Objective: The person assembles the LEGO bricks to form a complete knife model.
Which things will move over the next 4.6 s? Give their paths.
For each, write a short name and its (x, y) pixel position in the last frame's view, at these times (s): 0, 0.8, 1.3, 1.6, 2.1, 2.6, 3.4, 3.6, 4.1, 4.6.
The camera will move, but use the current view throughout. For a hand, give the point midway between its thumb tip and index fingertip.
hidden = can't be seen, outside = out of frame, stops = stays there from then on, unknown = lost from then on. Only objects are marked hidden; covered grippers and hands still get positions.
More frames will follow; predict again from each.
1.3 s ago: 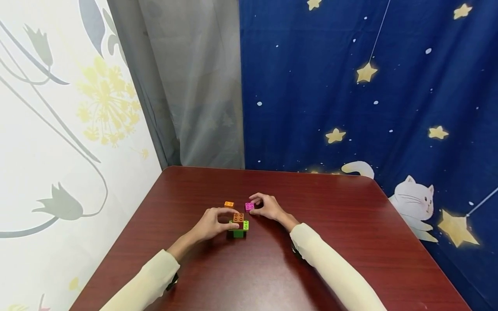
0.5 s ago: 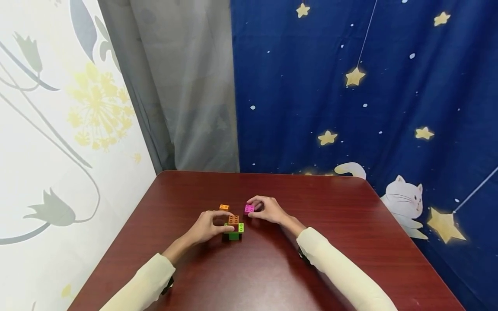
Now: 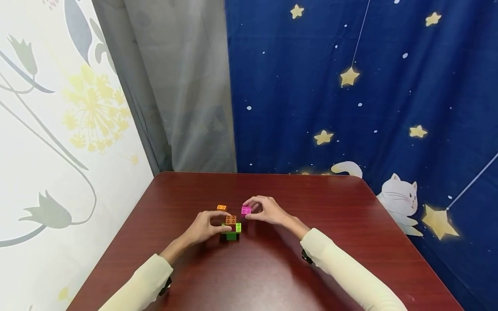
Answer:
pink LEGO brick: (246, 211) (237, 212) (231, 217) (231, 217) stops
right hand: (240, 212) (231, 215) (225, 218) (225, 219) (225, 220) (225, 221) (226, 219) (226, 220) (231, 215) (233, 209)

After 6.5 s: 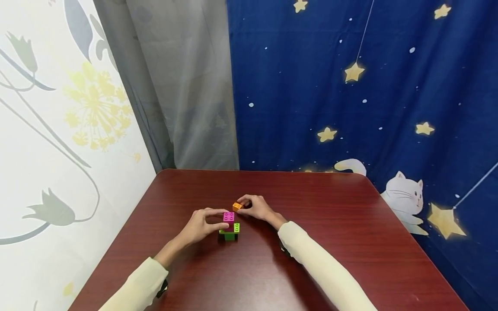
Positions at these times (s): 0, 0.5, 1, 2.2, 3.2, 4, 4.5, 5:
pink LEGO brick: (229, 218) (229, 216) (231, 215) (232, 214) (236, 211) stops
orange curved LEGO brick: (237, 206) (246, 208) (252, 211) (258, 217) (264, 211) (255, 203) (246, 201) (238, 204)
LEGO knife assembly with green handle: (229, 231) (230, 230) (232, 228) (233, 227) (237, 225) stops
left hand: (224, 220) (225, 219) (226, 217) (227, 216) (231, 214) stops
right hand: (233, 208) (241, 209) (249, 212) (252, 215) (257, 211) (249, 205) (240, 203) (233, 205)

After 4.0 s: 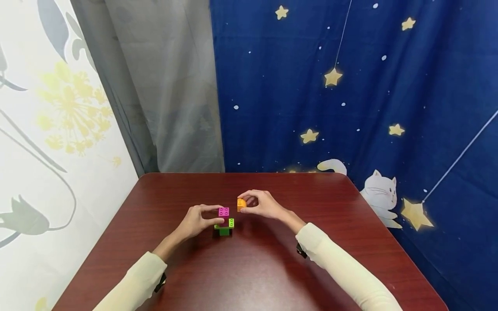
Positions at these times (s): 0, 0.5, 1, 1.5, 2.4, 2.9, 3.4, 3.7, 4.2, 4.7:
pink LEGO brick: (223, 213) (224, 213) (224, 214) (224, 215) (223, 215) (224, 216) (224, 216) (223, 217) (223, 217) (234, 209)
orange curved LEGO brick: (241, 204) (232, 202) (225, 205) (224, 206) (223, 207) (223, 208) (223, 209) (223, 208) (223, 209) (234, 200)
LEGO knife assembly with green handle: (224, 226) (224, 226) (224, 227) (224, 226) (224, 226) (224, 227) (224, 227) (224, 227) (224, 227) (234, 224)
right hand: (235, 206) (226, 204) (219, 207) (217, 208) (217, 209) (217, 211) (217, 210) (217, 210) (221, 215) (233, 206)

